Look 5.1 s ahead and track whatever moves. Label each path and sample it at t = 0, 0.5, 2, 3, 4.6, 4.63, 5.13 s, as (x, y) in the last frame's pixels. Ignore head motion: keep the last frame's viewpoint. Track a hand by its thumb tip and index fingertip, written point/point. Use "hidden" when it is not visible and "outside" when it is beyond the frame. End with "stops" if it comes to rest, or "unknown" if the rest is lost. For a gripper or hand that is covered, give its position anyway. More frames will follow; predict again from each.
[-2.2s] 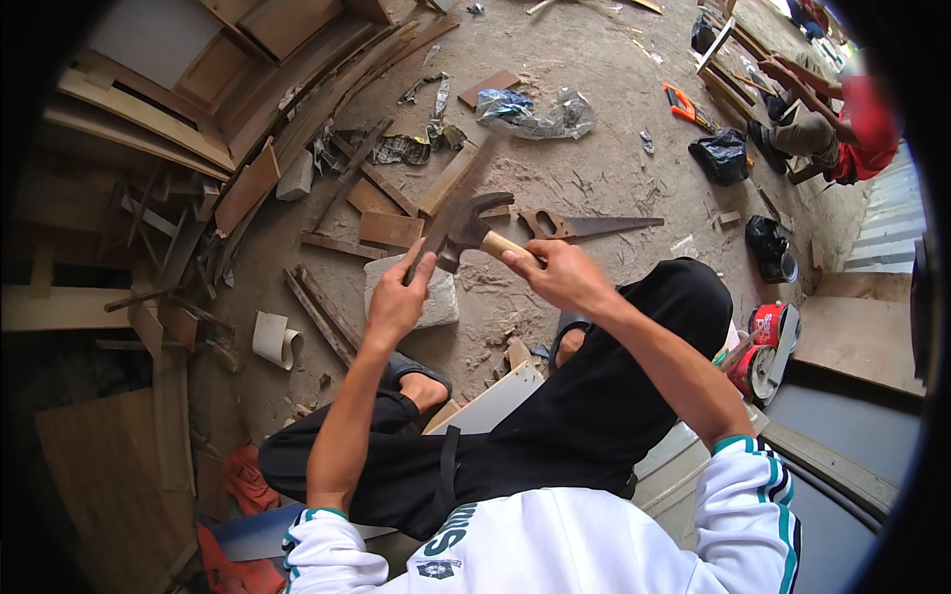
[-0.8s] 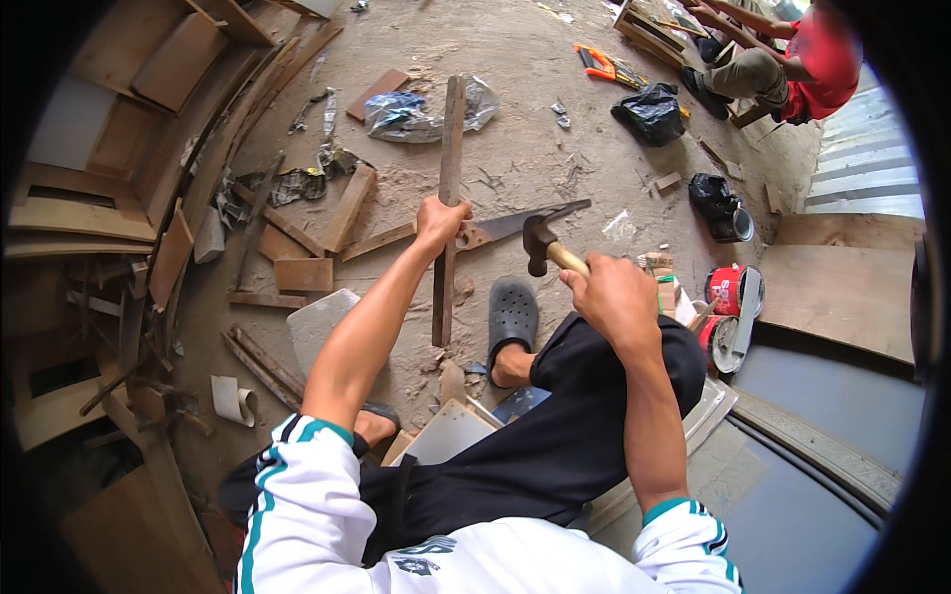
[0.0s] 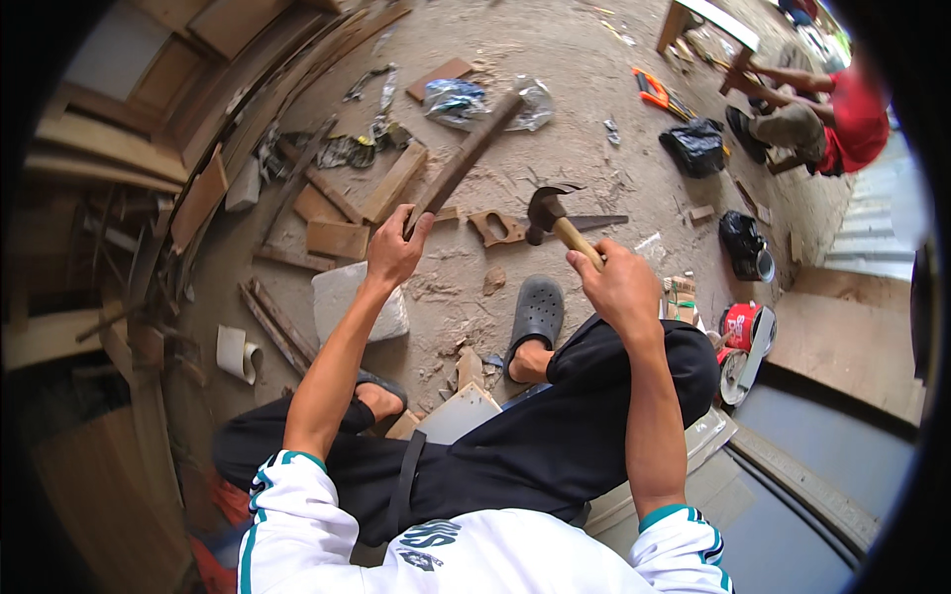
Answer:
claw hammer with wooden handle: (569, 235) (507, 279) (464, 315) (470, 290) (460, 317) (465, 316) (540, 285)
long dark wooden slat: (434, 200) (371, 304) (377, 322) (376, 323) (378, 315) stops
left hand: (430, 217)/(418, 215) (387, 305)/(373, 284) (378, 297)/(358, 273) (380, 296)/(362, 270) (378, 287)/(356, 260) (380, 286)/(358, 259) (387, 289)/(372, 268)
right hand: (573, 254)/(595, 264) (504, 306)/(519, 306) (452, 327)/(466, 324) (456, 305)/(470, 309) (454, 329)/(465, 331) (459, 327)/(470, 330) (528, 310)/(552, 315)

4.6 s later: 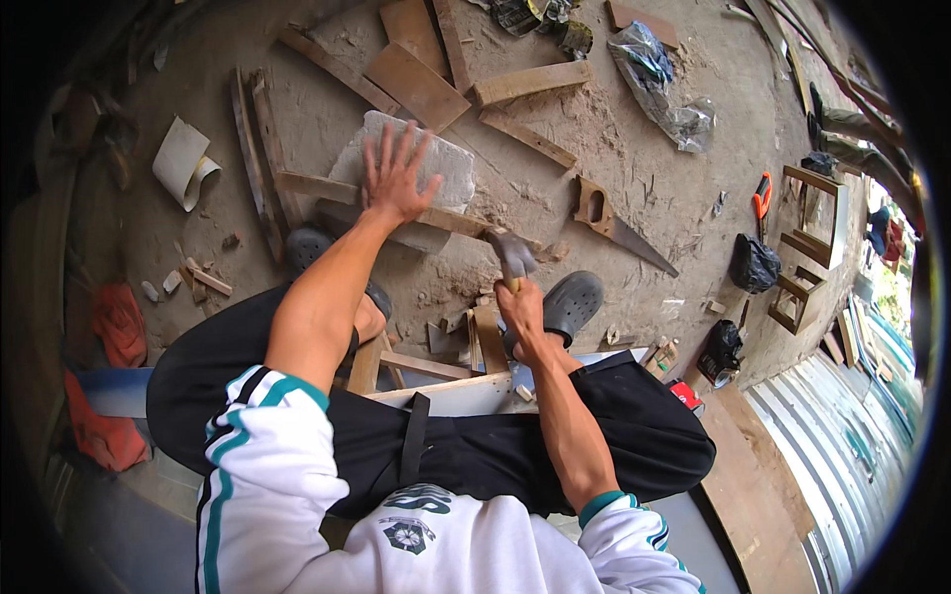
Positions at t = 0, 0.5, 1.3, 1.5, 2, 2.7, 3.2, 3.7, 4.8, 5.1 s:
claw hammer with wooden handle: (513, 273) (634, 326) (656, 348) (639, 365) (609, 406) (605, 403) (623, 383) (633, 356) (682, 309) (709, 331)
long dark wooden slat: (413, 209) (409, 206) (471, 178) (501, 210) (541, 279) (532, 286) (539, 269) (516, 222) (598, 258) (677, 242)
left hand: (431, 178)/(427, 131) (437, 186)/(435, 151) (499, 167)/(488, 152) (531, 202)/(530, 196) (562, 285)/(559, 259) (545, 302)/(537, 261) (552, 297)/(539, 248) (520, 273)/(468, 206) (646, 246)/(599, 237) (711, 277)/(676, 255)
right hand: (502, 282)/(507, 288) (612, 341)/(622, 354) (634, 379)/(628, 371) (631, 409)/(633, 379) (615, 437)/(608, 406) (615, 427)/(605, 405) (634, 418)/(617, 371) (644, 389)/(635, 337) (686, 339)/(684, 290) (692, 354)/(722, 326)

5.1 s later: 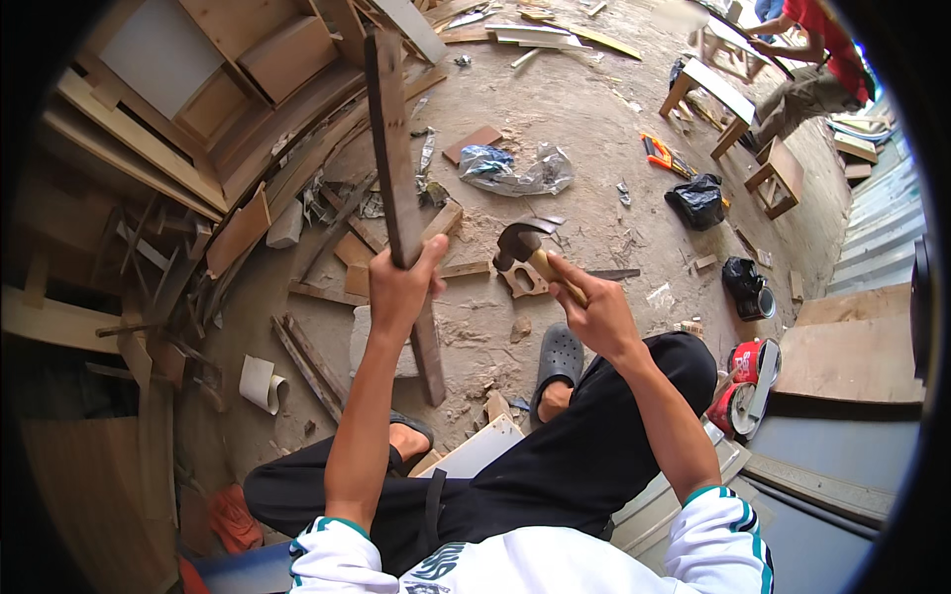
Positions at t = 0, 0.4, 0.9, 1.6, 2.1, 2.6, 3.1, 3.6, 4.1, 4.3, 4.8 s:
claw hammer with wooden handle: (544, 264) (534, 272) (575, 282) (663, 256) (645, 252) (549, 291) (506, 298) (500, 283) (494, 251) (512, 226) (524, 315)
long dark wooden slat: (407, 245) (474, 232) (529, 210) (536, 261) (528, 251) (470, 266) (402, 287) (416, 280) (425, 280) (397, 239) (422, 293)
left hand: (439, 239)/(437, 250) (510, 228)/(501, 228) (552, 222)/(547, 220) (554, 254)/(551, 261) (542, 242)/(535, 254) (469, 266)/(466, 286) (407, 297)/(402, 280) (415, 295)/(405, 287) (421, 246)/(434, 270) (397, 218)/(414, 244) (445, 289)/(441, 296)
right hand: (555, 289)/(549, 253) (558, 305)/(542, 267) (594, 306)/(586, 285) (669, 269)/(668, 259) (649, 265)/(648, 249) (573, 299)/(553, 285) (528, 300)/(509, 287) (508, 299)/(504, 276) (500, 263)/(499, 244) (515, 249)/(516, 217) (548, 331)/(543, 324)

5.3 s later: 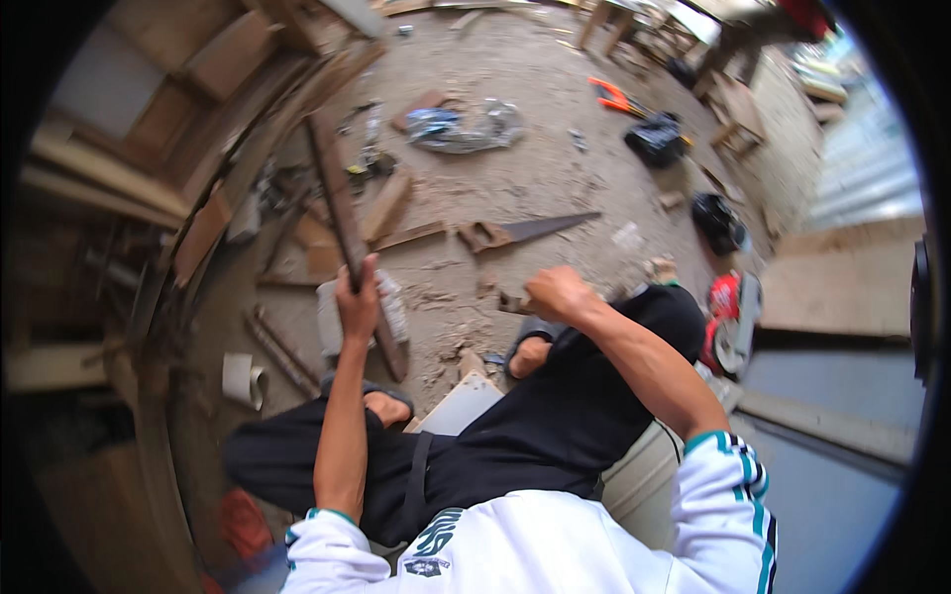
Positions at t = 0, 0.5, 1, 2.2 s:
claw hammer with wooden handle: (523, 304) (513, 295) (435, 284) (433, 303)
long dark wooden slat: (358, 260) (326, 290) (344, 316) (269, 366)
left hand: (370, 260)/(374, 264) (325, 278)/(330, 280) (328, 303)/(328, 299) (282, 355)/(258, 356)
right hand: (541, 303)/(543, 301) (526, 293)/(517, 277) (451, 287)/(437, 272) (444, 297)/(438, 291)

